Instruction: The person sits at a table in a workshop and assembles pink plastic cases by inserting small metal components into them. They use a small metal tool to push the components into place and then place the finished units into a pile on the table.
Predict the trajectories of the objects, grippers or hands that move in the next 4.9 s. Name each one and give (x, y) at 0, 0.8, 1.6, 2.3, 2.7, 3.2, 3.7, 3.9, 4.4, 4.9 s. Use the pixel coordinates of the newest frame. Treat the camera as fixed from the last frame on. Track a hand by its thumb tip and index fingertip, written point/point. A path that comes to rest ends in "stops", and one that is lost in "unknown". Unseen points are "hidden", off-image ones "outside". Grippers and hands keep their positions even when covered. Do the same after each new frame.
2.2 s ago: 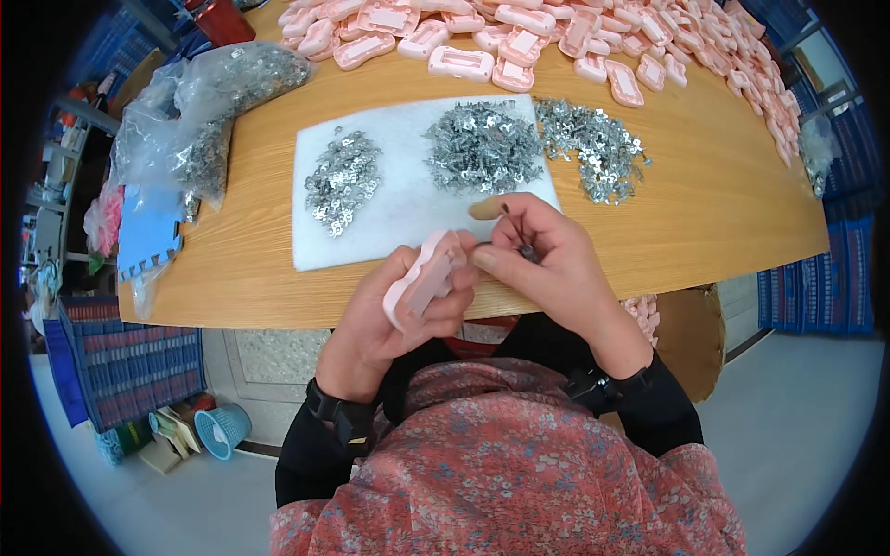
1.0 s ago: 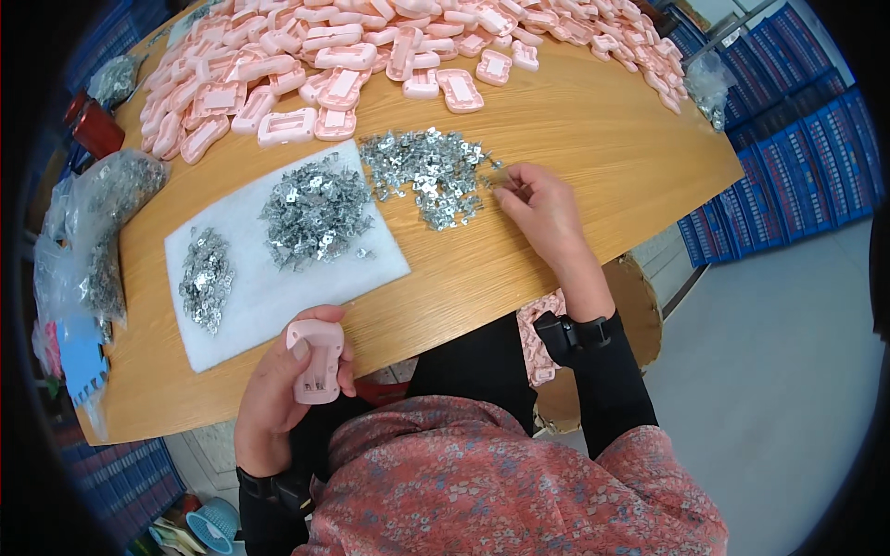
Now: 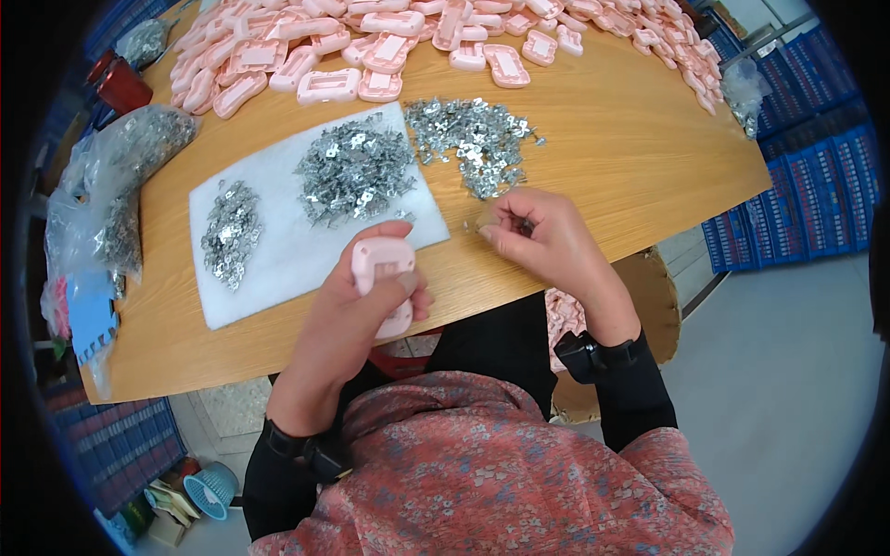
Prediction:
pink plastic case: (385, 282) (400, 254) (397, 294) (404, 297) (420, 301) (425, 313) (364, 300) (363, 304) (365, 299) (353, 281)
small screwdriver: (517, 222) (475, 241) (415, 259) (426, 238) (428, 238) (437, 245) (439, 249) (436, 251) (446, 241) (400, 339)
small metal contact plate: (473, 227) (442, 269) (403, 261) (405, 265) hidden hidden hidden hidden hidden hidden
left hand: (413, 276)/(407, 232) (433, 275)/(427, 222) (359, 235)/(422, 235) (376, 235)/(426, 242) (391, 255)/(411, 239) (407, 293)/(423, 260) (362, 255)/(408, 249) (363, 256)/(410, 257) (361, 251)/(409, 249) (350, 238)/(390, 225)
right hand: (487, 235)/(501, 230) (457, 262)/(473, 261) (417, 272)/(418, 251) (423, 260)/(431, 241) (422, 257)/(422, 254) (424, 257)/(422, 254) (412, 267)/(407, 247) (405, 274)/(403, 254) (415, 258)/(412, 237) (403, 320)/(396, 304)

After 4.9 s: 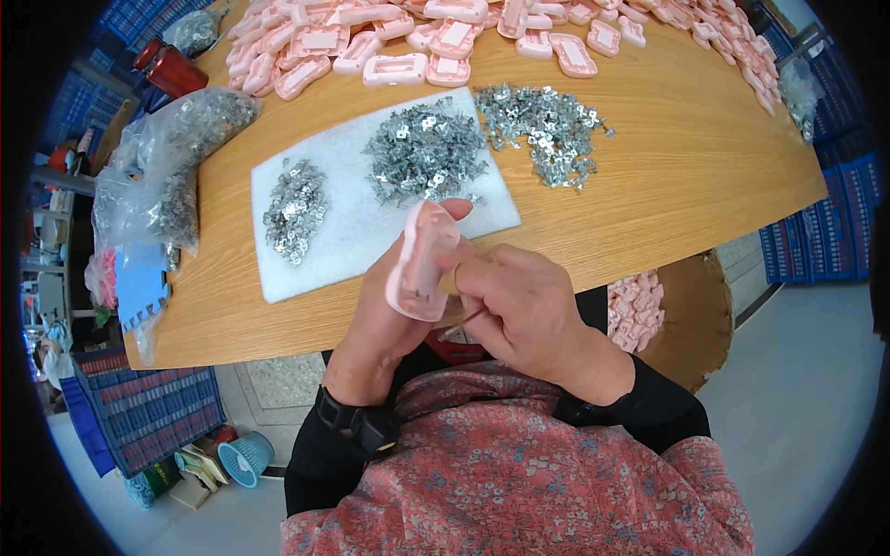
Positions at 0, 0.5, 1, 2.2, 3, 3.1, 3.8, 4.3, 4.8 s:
pink plastic case: (423, 261) (495, 262) (675, 309) hidden hidden hidden hidden hidden hidden
pink plastic case: (453, 39) (453, 39) (453, 39) (322, 201) (326, 292) (325, 294) (374, 254) (397, 245) (390, 244)
small screwdriver: (470, 320) (569, 297) hidden hidden hidden hidden (622, 135) stops
small metal spring contact: hidden hidden hidden hidden hidden hidden (482, 202) (443, 246) (450, 235)
left hand: (422, 219)/(462, 209) (494, 233)/(519, 215) (565, 144)/(565, 117) (353, 251)/(330, 171) (352, 329)/(346, 267) (351, 331)/(346, 266) (402, 250)/(407, 229) (426, 243)/(435, 219) (404, 226)/(430, 208)
right hand: (470, 304)/(466, 286) (520, 330)/(541, 256) (701, 316)/(711, 303) (592, 211)/(601, 204) (489, 106)/(490, 94) (480, 117)/(480, 106) (489, 215)/(493, 198) (459, 251)/(455, 232) (459, 231)/(459, 208)

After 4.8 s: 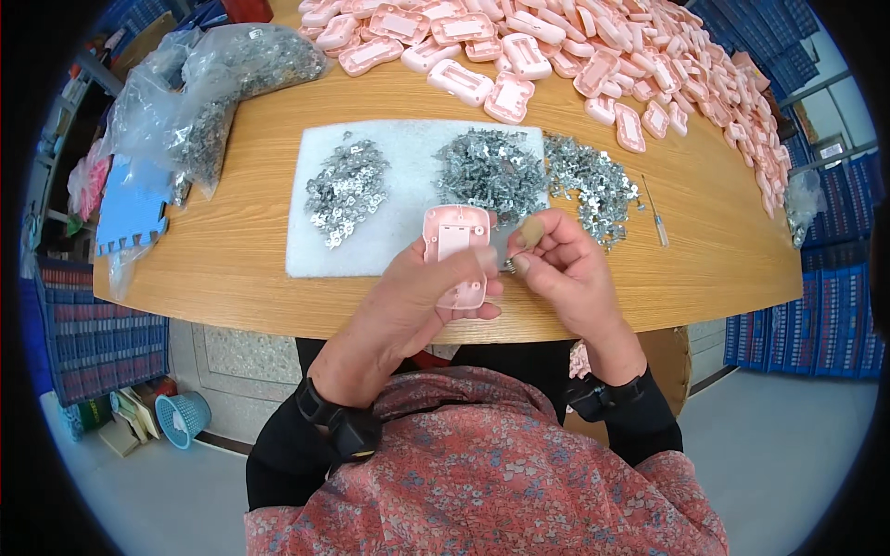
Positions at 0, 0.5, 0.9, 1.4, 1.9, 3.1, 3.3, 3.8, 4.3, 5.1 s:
pink plastic case: (458, 256) (478, 259) (478, 260) (471, 277) (485, 284) (494, 297) (495, 302) (458, 291) (458, 314) (338, 299)
small metal spring contact: (510, 263) (529, 268) (513, 271) (503, 255) hidden (502, 267) hidden hidden hidden hidden
left hand: (476, 243)/(492, 231) (482, 255)/(498, 235) (459, 236)/(492, 209) (457, 239)/(483, 210) (487, 259)/(497, 225) (476, 270)/(494, 238) (485, 274)/(496, 239) (454, 259)/(497, 262) (464, 283)/(496, 292) (348, 275)/(360, 240)
right hand: (520, 261)/(525, 241) (536, 267)/(544, 244) (522, 264)/(529, 244) (512, 251)/(525, 237) (514, 254)/(526, 234) (513, 269)/(509, 248) (514, 271)/(507, 250) (491, 277)/(490, 245) (490, 292)/(492, 279) (416, 193)/(412, 186)

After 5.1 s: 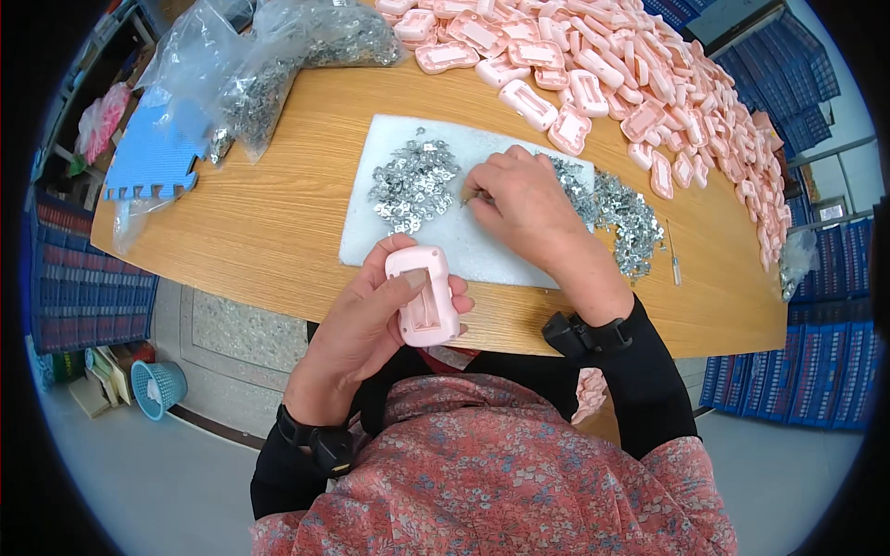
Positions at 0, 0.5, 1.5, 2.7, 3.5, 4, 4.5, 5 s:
pink plastic case: (423, 295) (411, 280) (419, 279) (454, 280) (479, 312) (446, 310) (504, 276) (499, 297)
small metal contact plate: (464, 202) (464, 200) (484, 211) (481, 256) hidden hidden hidden hidden
left hand: (419, 272)/(426, 238) (409, 246)/(437, 225) (386, 235)/(441, 225) (427, 238)/(464, 228) (477, 289)/(480, 267) (459, 282)/(492, 283) (477, 256)/(488, 231) (502, 273)/(517, 261)
right hand: (481, 203)/(478, 195) (487, 208)/(483, 203) (493, 214)/(495, 205) (492, 274)/(488, 252) (497, 281)/(495, 264) (486, 291)/(487, 275) (508, 318)/(536, 264) (576, 278)/(586, 235)

